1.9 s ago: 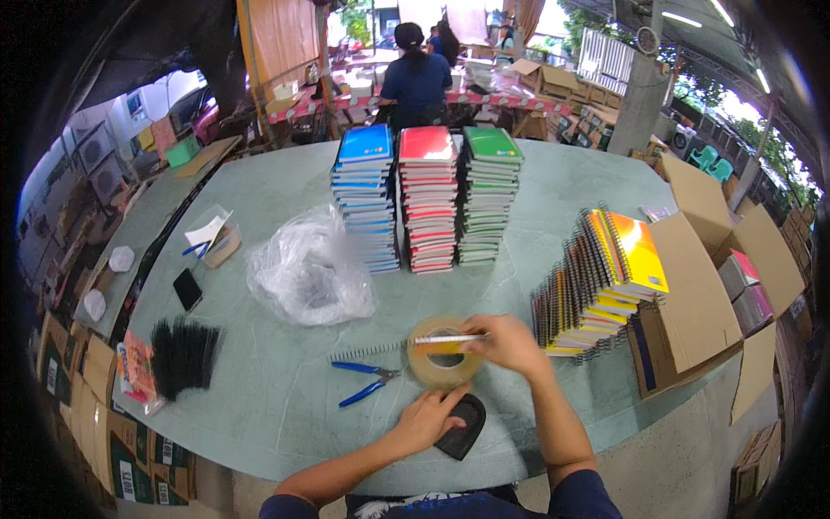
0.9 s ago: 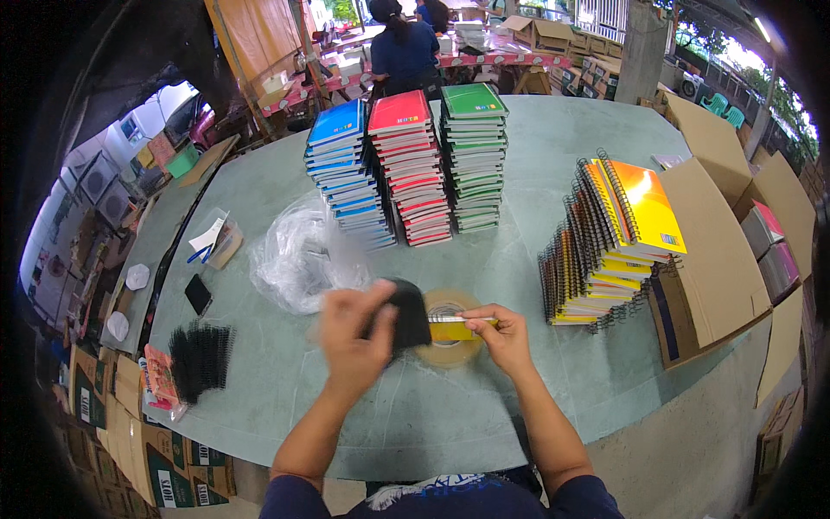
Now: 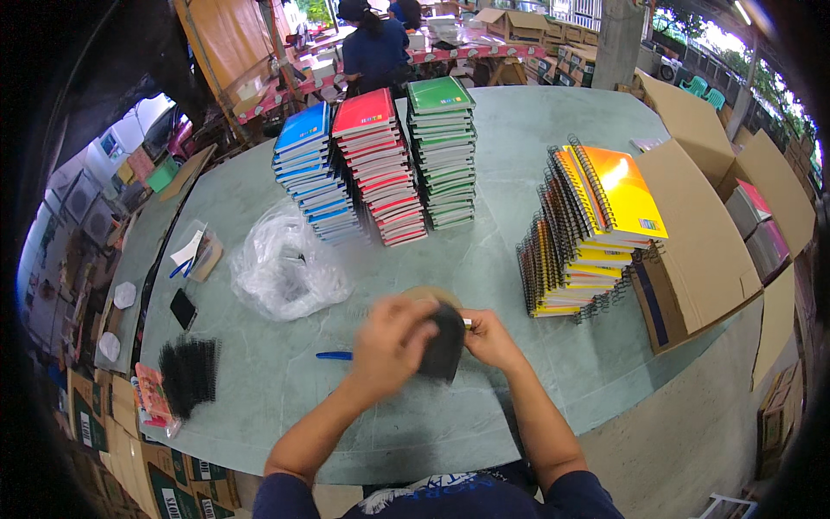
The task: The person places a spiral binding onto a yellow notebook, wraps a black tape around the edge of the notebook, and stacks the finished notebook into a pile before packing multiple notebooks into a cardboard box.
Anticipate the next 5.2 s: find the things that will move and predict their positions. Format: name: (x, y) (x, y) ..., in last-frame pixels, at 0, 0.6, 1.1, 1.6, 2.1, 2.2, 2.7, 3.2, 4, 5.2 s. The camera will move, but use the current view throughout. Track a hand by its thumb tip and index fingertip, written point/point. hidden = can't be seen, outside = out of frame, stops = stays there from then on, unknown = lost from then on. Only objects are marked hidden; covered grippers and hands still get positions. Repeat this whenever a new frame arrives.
yellow spiral notebook: (464, 324) (438, 323) (406, 314) (461, 287) (631, 157) (615, 180) (593, 189) (574, 194) (584, 205) (603, 198)
stack of yellow spiral notebooks: (584, 240) (584, 240) (584, 240) (584, 240) (584, 240) (584, 240) (576, 255) (575, 255) (569, 255) (588, 230)
black rounded plastic tool: (441, 343) (433, 401) stops
left hand: (426, 331)/(429, 308) (430, 324)/(431, 305) (463, 328)/(464, 314) (423, 281)/(416, 242) (622, 205)/(644, 164) (631, 242)/(630, 196) (542, 155)/(531, 157) (489, 166)/(507, 170) (511, 170)/(547, 185) (518, 132)/(546, 138)
right hand: (448, 332)/(434, 315) (447, 325)/(438, 315) (456, 326)/(452, 328) (506, 303)/(500, 281) (656, 227)/(638, 197) (665, 218)/(642, 191) (641, 208)/(627, 184) (649, 205)/(605, 200) (605, 202)/(571, 197) (646, 177)/(606, 155)

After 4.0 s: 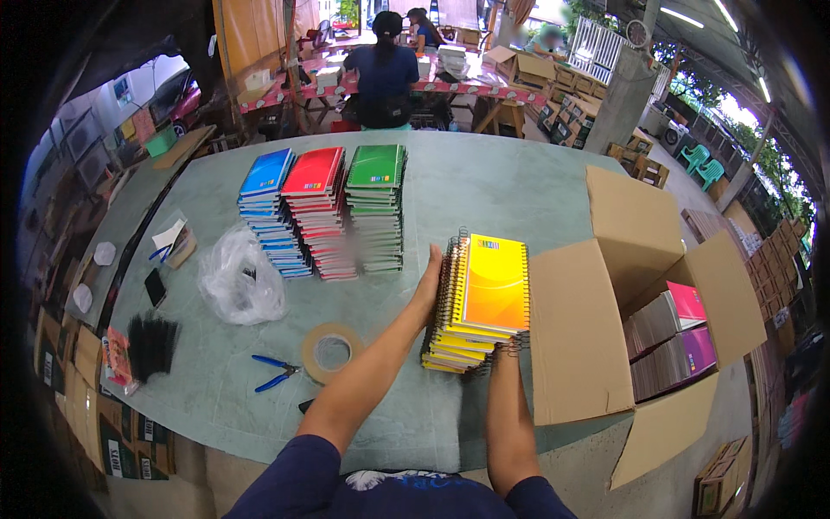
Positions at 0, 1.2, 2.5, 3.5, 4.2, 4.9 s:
yellow spiral notebook: (497, 283) (490, 283) (478, 285) (474, 269) (472, 194) (471, 187)
stack of yellow spiral notebooks: (469, 324) (463, 311) (474, 328) (469, 304) (465, 240) (465, 227)
left hand: (429, 244)/(466, 259) (425, 223)/(464, 223) (439, 230)/(446, 213) (425, 356)/(422, 331) (429, 299)/(424, 294) (415, 297)/(414, 293)
right hand: (519, 284)/(493, 270) (539, 281)/(515, 249) (522, 261)/(506, 250) (459, 356)/(469, 345) (456, 303)/(475, 285) (450, 335)/(479, 314)

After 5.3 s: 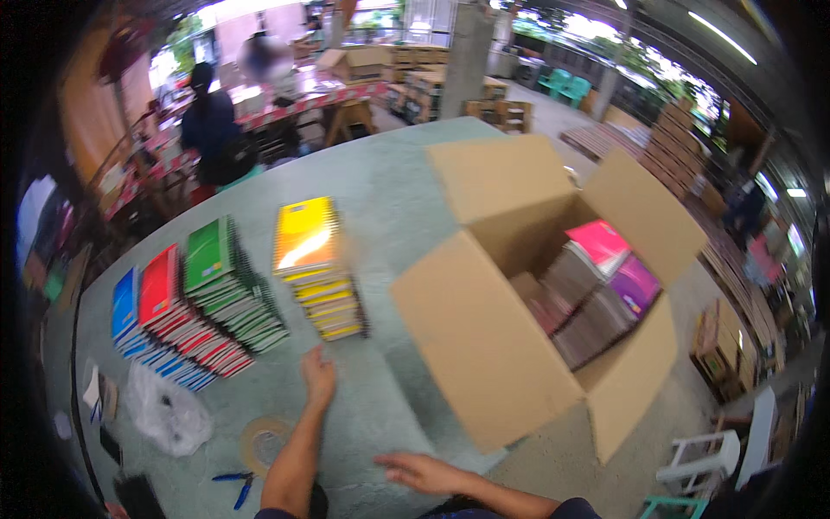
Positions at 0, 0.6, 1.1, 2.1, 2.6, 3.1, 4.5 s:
bundle of pink unbound notebooks: (595, 248) (595, 248) (589, 260) (598, 265) (593, 275) (587, 278) (272, 374)
left hand: (323, 361)/(316, 348) (589, 218)/(559, 217) (590, 243)/(571, 258) (596, 253)/(576, 262) (593, 259)/(575, 274) (583, 267)/(565, 269) (248, 390)/(261, 368)
right hand: (392, 482)/(380, 462) (614, 391)/(619, 368) (588, 379)/(585, 362) (595, 381)/(592, 365) (660, 361)/(660, 338) (613, 328)/(618, 312) (635, 292)/(629, 292)

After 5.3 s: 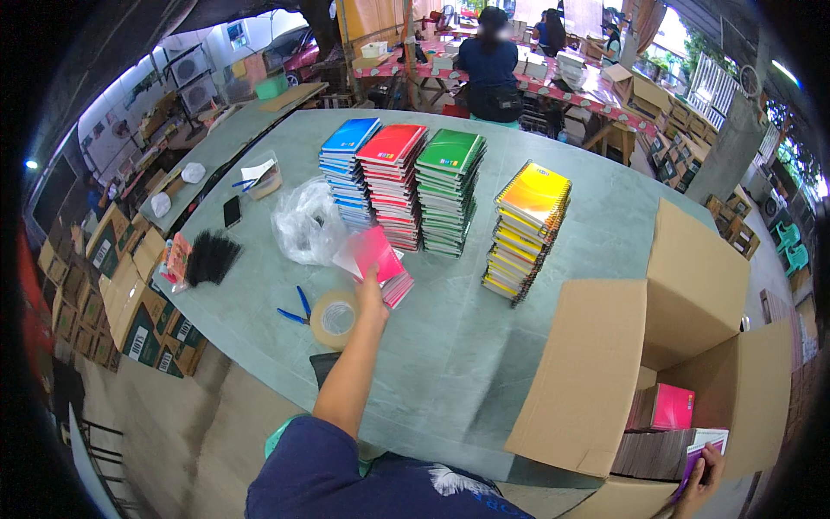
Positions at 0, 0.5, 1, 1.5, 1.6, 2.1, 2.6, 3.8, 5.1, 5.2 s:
bundle of pink unbound notebooks: (379, 266) (385, 266) (379, 269) (378, 257) (382, 254) (401, 270) stops
bundle of pink unbound notebooks: (669, 407) (669, 407) (669, 407) (669, 407) (669, 407) (669, 407) (653, 399) (650, 409) stops
left hand: (376, 266)/(369, 263) (370, 239)/(361, 224) (340, 242)/(366, 257) (332, 243)/(347, 254) (335, 236)/(342, 242) (667, 344)/(668, 329) (673, 401)/(650, 404) (659, 420)/(647, 419) (670, 424)/(656, 424) (671, 423)/(658, 424)
right hand: (699, 461)/(705, 449) (423, 433)/(423, 416) (408, 263)/(407, 276) (396, 239)/(410, 268) (383, 244)/(405, 260) (626, 503)/(675, 450) (669, 463)/(700, 446) unknown

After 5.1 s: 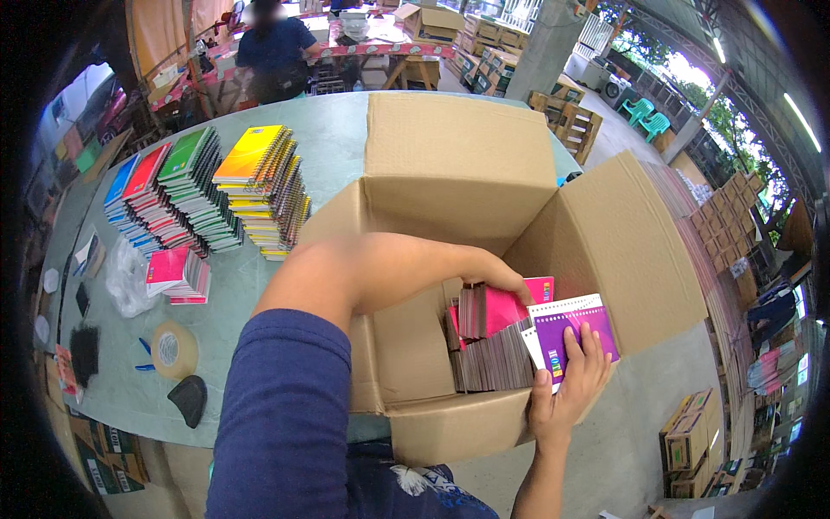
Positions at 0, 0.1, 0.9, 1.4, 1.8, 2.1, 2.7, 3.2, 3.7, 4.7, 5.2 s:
bundle of pink unbound notebooks: (503, 306) (501, 305) (143, 164) (163, 252) (162, 259) (154, 263) stops
bundle of pink unbound notebooks: (454, 330) (454, 330) (454, 330) (454, 330) (454, 330) (454, 330) (479, 315) (486, 320) stops
left hand: (524, 312)/(511, 317) (524, 311)/(513, 317) (119, 170)/(149, 158) (140, 253)/(155, 241) (152, 243)/(162, 240) (120, 254)/(122, 242) (491, 327)/(475, 314) (501, 315)/(486, 324) (506, 314)/(490, 324) (508, 303)/(493, 319) (496, 322)/(485, 322)
right hand: (533, 370)/(569, 333) (532, 370)/(568, 332) (550, 362)/(580, 329) (559, 352)/(583, 321) unknown

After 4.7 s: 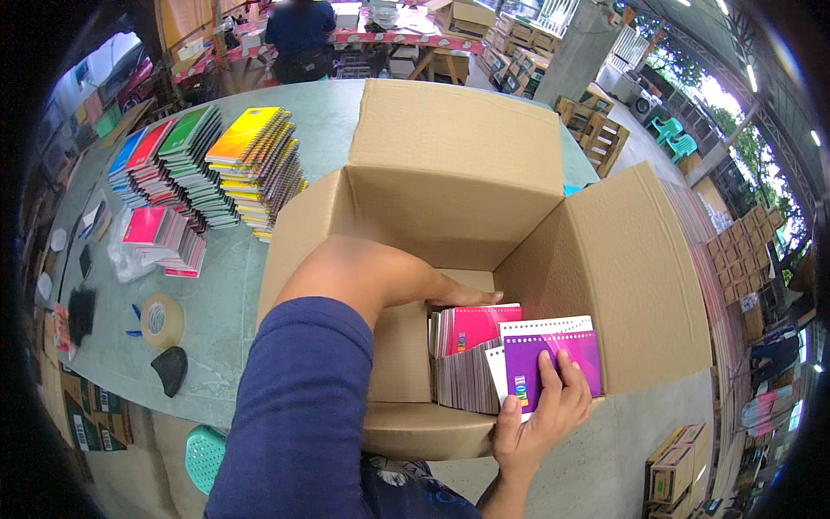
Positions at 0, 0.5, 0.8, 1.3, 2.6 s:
bundle of pink unbound notebooks: (476, 328) (475, 328) (454, 182) (103, 215) (128, 206)
left hand: (501, 316)/(485, 329) (485, 334)/(476, 332) (445, 198)/(454, 181) (86, 198)/(114, 195) (103, 213)/(113, 210)
right hand: (500, 398)/(545, 360) (491, 405)/(544, 364) (493, 396)/(549, 348) (467, 510)/(486, 434) (147, 196)/(164, 172)

